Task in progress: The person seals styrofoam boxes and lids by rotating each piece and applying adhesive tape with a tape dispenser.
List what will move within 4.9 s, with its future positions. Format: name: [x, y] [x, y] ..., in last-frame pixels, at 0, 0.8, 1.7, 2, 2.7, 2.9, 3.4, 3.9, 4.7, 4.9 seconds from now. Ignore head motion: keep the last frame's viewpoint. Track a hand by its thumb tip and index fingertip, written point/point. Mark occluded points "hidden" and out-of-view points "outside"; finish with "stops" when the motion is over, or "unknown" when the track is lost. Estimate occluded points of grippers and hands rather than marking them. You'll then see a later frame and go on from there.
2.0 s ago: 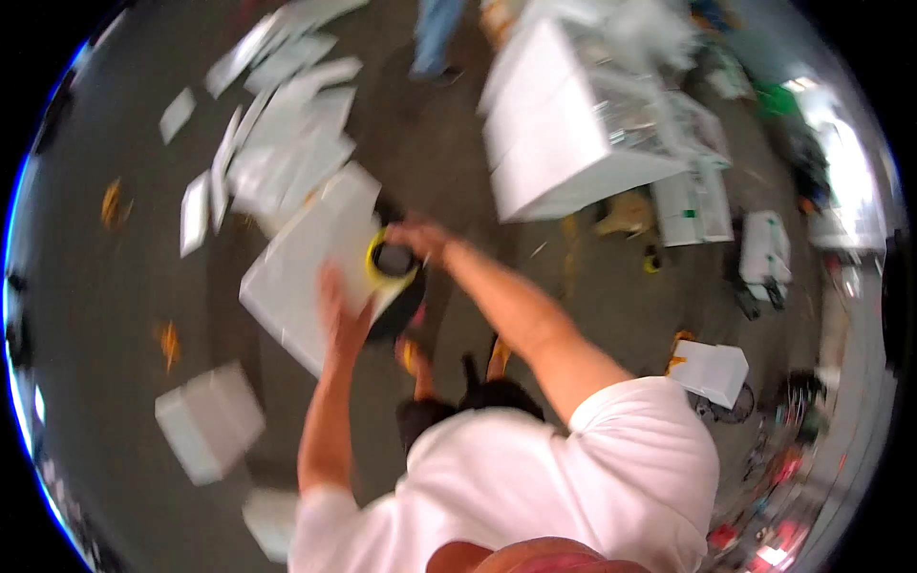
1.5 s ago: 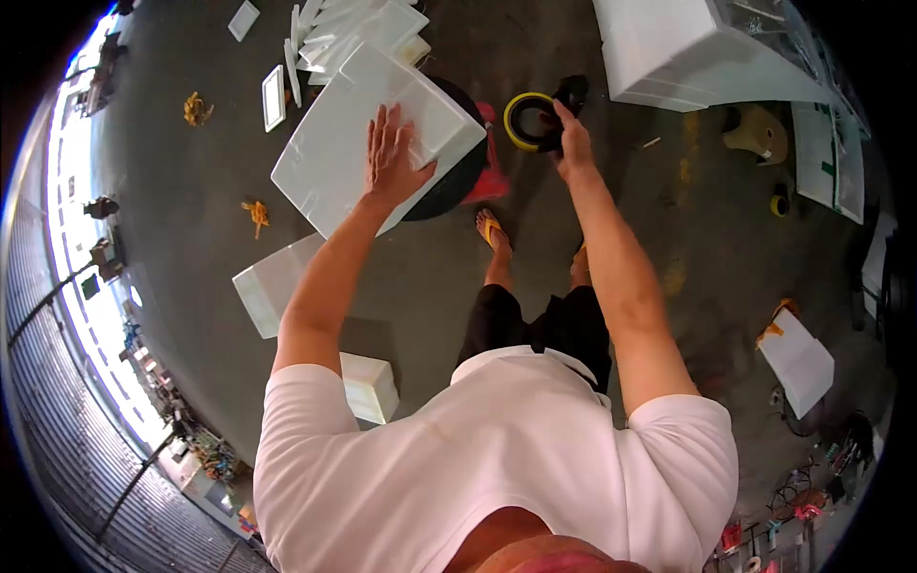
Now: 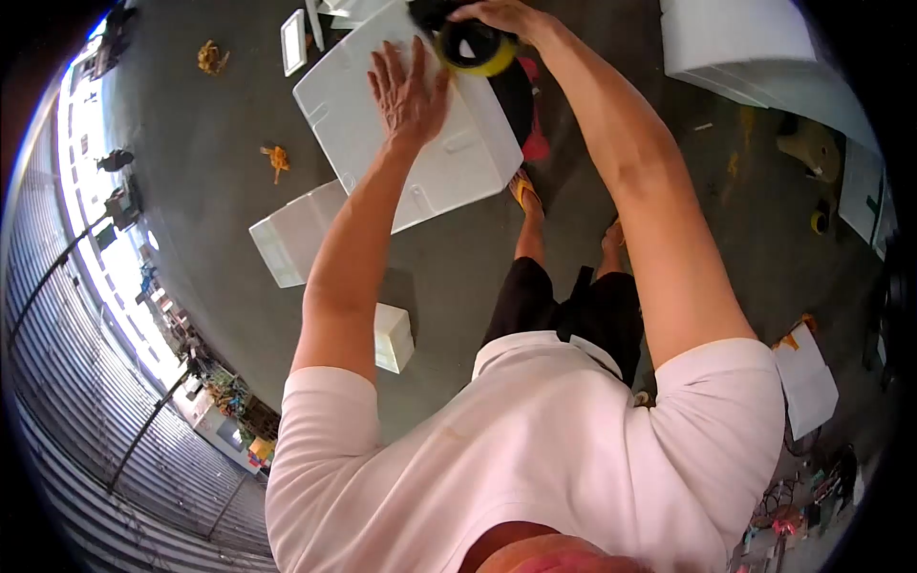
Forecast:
white styrofoam box with lid: [407, 117] [419, 112] [401, 95] [405, 114] [405, 99] [408, 102] [410, 109] stops
tape dispenser with yellow roll: [470, 39] [538, 74] [537, 121] [547, 127] [527, 218] [566, 130] [582, 110] [567, 175] [562, 145] [530, 85]
left hand: [447, 71]/[416, 36] [462, 77]/[430, 44] [440, 73]/[409, 46] [405, 47]/[364, 50] [443, 38]/[400, 24] [428, 30]/[384, 26] [485, 122]/[469, 51] [444, 36]/[376, 25] unknown
right hand: [453, 18]/[442, 16] [533, 50]/[531, 26] [521, 99]/[503, 77] [544, 104]/[538, 76] [518, 196]/[511, 165] [566, 117]/[570, 100] [596, 94]/[605, 80] [560, 163]/[552, 137] [561, 130]/[560, 105] [533, 91]/[533, 70]

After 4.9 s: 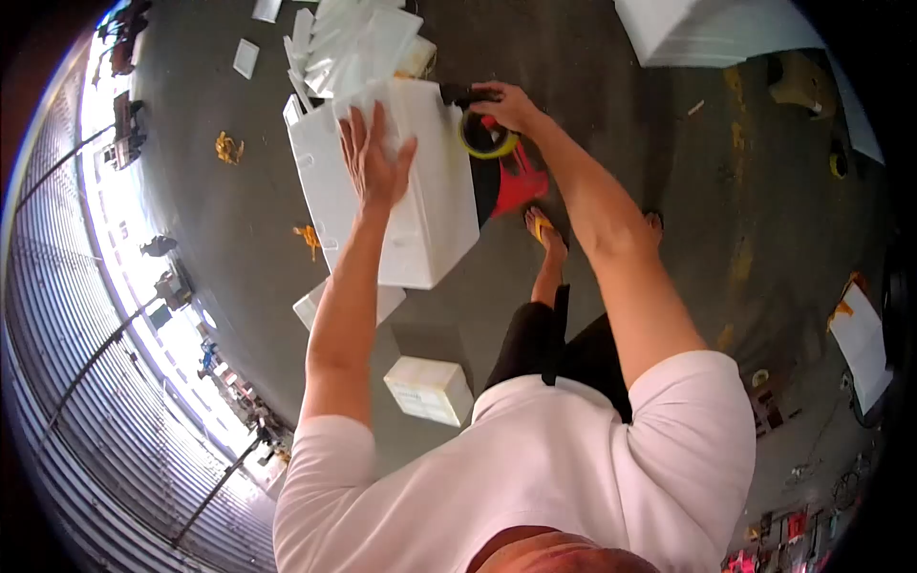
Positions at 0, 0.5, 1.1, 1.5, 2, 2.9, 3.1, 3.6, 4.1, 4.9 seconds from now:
tape dispenser with yellow roll: [483, 125] [497, 138] [526, 209] [483, 145] [690, 280] hidden hidden hidden hidden [433, 32]
left hand: [412, 130]/[373, 95] [418, 147]/[368, 108] [395, 106]/[334, 103] [343, 103]/[304, 129] [424, 171]/[380, 139] [533, 247]/[501, 242] [545, 76]/[471, 62] [587, 127]/[530, 128] [566, 73]/[527, 86] [357, 302]/[361, 312]
right hand: [486, 131]/[483, 108] [488, 125]/[484, 104] [515, 218]/[503, 193] [494, 130]/[522, 126] [713, 264]/[707, 251] unknown

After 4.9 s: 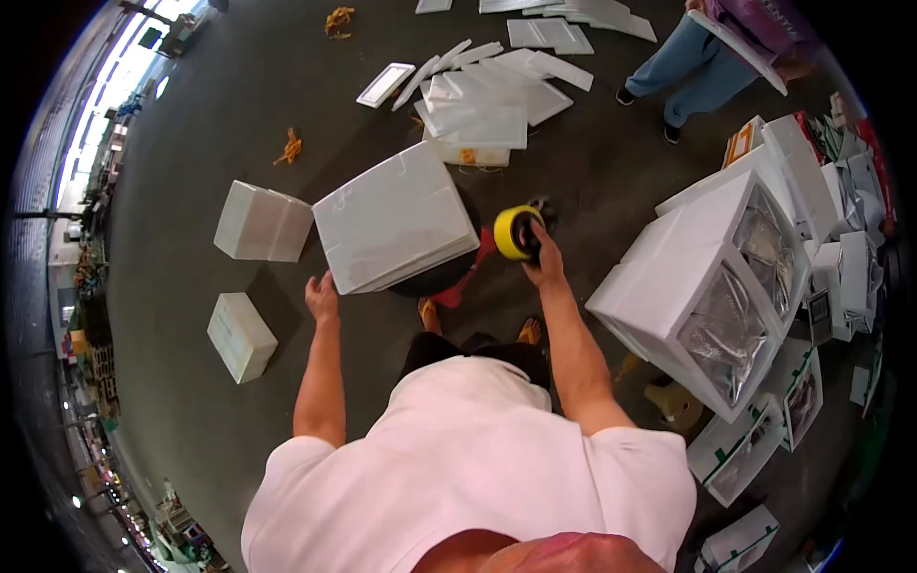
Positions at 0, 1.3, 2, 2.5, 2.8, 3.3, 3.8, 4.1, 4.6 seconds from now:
white styrofoam box with lid: [396, 219] [407, 220] [360, 212] [375, 211] [394, 208] [408, 209] [424, 210] [432, 207] [432, 202]
tape dispenser with yellow roll: [521, 231] [338, 214] [393, 233] [500, 335] [518, 315] [515, 297] [521, 293] [538, 276] [517, 270]
left hand: [327, 271]/[315, 274] [355, 197]/[363, 216] [313, 182]/[333, 186] [380, 148]/[348, 131] [415, 164]/[400, 124] unknown
right hand: [535, 226]/[527, 219] [335, 214]/[348, 204] [391, 242]/[395, 223] [513, 324]/[508, 326] [536, 304]/[525, 308] [531, 286]/[530, 296] [535, 282]/[535, 288] [555, 270]/[551, 278] [534, 260]/[530, 267]

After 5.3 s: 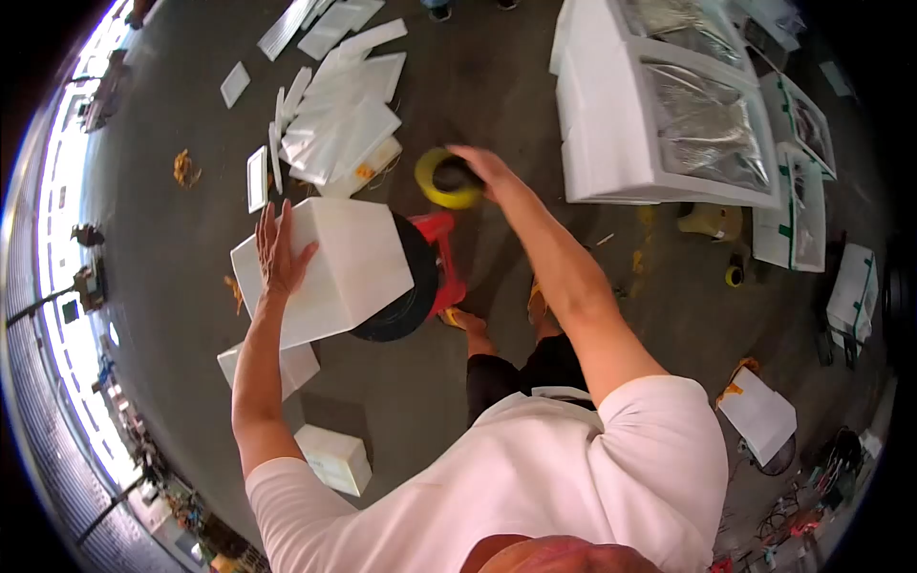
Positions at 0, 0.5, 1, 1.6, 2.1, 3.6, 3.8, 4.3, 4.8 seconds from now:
white styrofoam box with lid: [324, 269] [301, 281] [316, 287] [314, 323] [306, 321] [345, 313] [345, 313] [353, 277] [343, 271]
tape dispenser with yellow roll: [450, 176] [405, 188] [325, 244] [517, 282] [505, 336] [498, 322] [504, 294] [450, 236] [453, 274]
left hand: [316, 241]/[287, 200] [251, 331]/[224, 337] [254, 339]/[264, 319] [356, 324]/[325, 281] [348, 290]/[330, 260] [445, 227]/[436, 217] [373, 281]/[362, 236] [363, 304]/[365, 262] [315, 237]/[295, 214]
right hand: [451, 148]/[442, 158] [423, 164]/[404, 168] [332, 220]/[322, 221] [534, 257]/[516, 262] [525, 314]/[506, 316] [509, 291]/[493, 303] [522, 272]/[507, 275] [440, 222]/[434, 208] [444, 267]/[431, 253]

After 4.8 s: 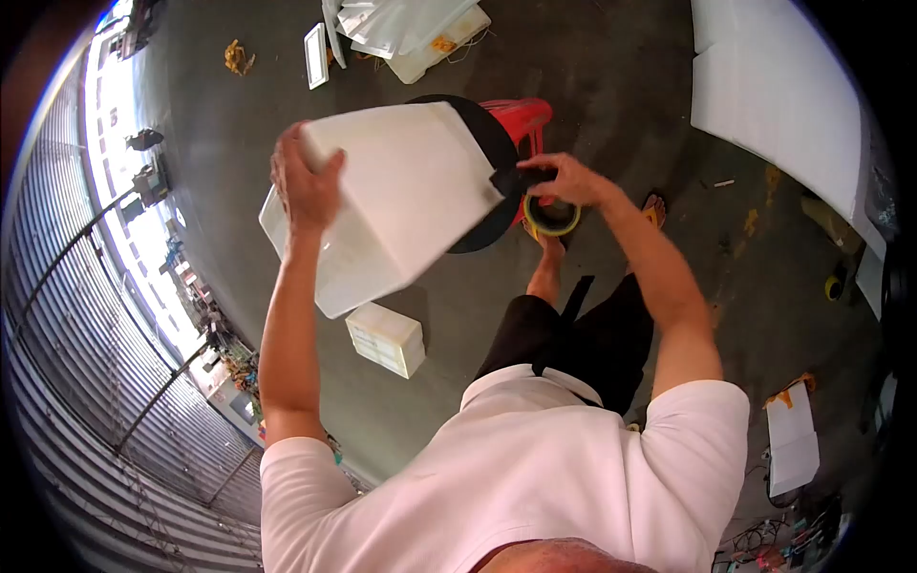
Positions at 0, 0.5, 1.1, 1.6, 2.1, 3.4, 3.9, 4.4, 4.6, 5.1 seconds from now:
white styrofoam box with lid: [380, 201] [373, 213] [392, 201] [416, 241] [387, 223] [331, 255] [334, 244] [311, 287] [313, 283] [341, 253]
tape dispenser with yellow roll: [543, 203] [538, 205] [485, 145] [514, 177] [545, 252] [515, 273] [497, 271] [414, 181] [501, 264] [512, 316]
left hand: [337, 153]/[307, 125] [322, 146]/[300, 135] [481, 241]/[460, 184] [461, 164]/[426, 120] [311, 147]/[282, 140] [358, 183]/[305, 152] [336, 153]/[301, 132] [385, 322]/[357, 270] [387, 283]/[350, 249] [290, 148]/[286, 139]
right hand: [531, 192]/[516, 168] [523, 197]/[508, 170] [466, 134]/[457, 115] [500, 165]/[494, 139] [539, 252]/[530, 224] [501, 254]/[479, 216] [479, 255]/[465, 213] [388, 170]/[386, 140] [469, 247]/[452, 211] [490, 301]/[474, 260]

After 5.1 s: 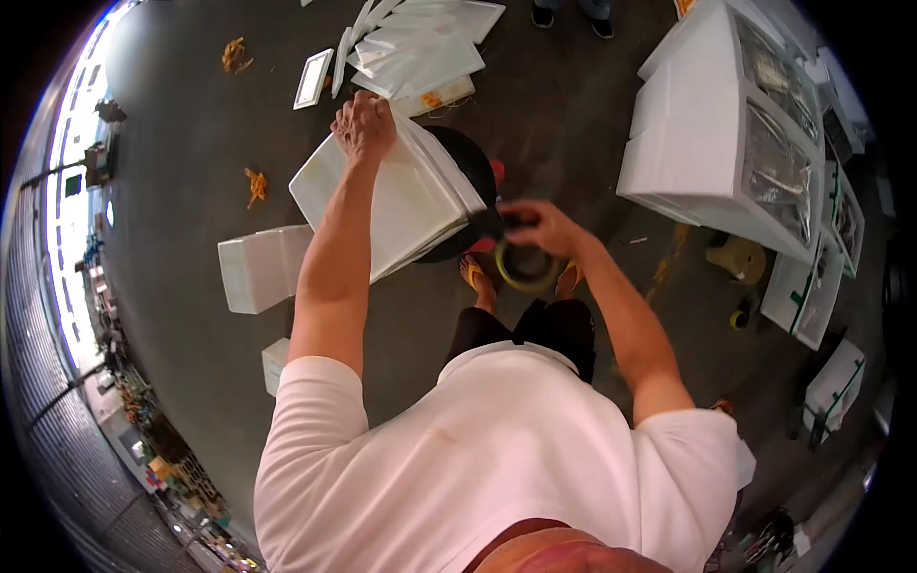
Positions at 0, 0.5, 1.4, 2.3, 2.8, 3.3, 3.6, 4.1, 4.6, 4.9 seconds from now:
white styrofoam box with lid: [387, 193] [382, 201] [366, 195] [385, 216] [421, 209] [458, 182] [458, 170] [423, 169] [435, 176] [418, 193]
tape dispenser with yellow roll: [521, 255] [515, 211] [360, 71] [502, 211] [555, 228] [539, 196] [556, 233] [513, 201] [512, 186] [510, 197]
left hand: [382, 101]/[374, 96] [343, 109]/[339, 108] [292, 218]/[320, 190] [397, 273]/[364, 263] [479, 232]/[492, 196] [490, 219]/[499, 188] [485, 131]/[466, 112] [438, 116]/[428, 83] [460, 145]/[450, 113] [420, 110]/[394, 90]
right hand: [509, 240]/[497, 214] [505, 206]/[509, 184] [371, 66]/[363, 95] [516, 215]/[508, 216] [569, 211]/[564, 201] [530, 183]/[520, 169] [549, 222]/[542, 204] [506, 190]/[501, 175] [508, 173]/[502, 156] [507, 186]/[505, 168]

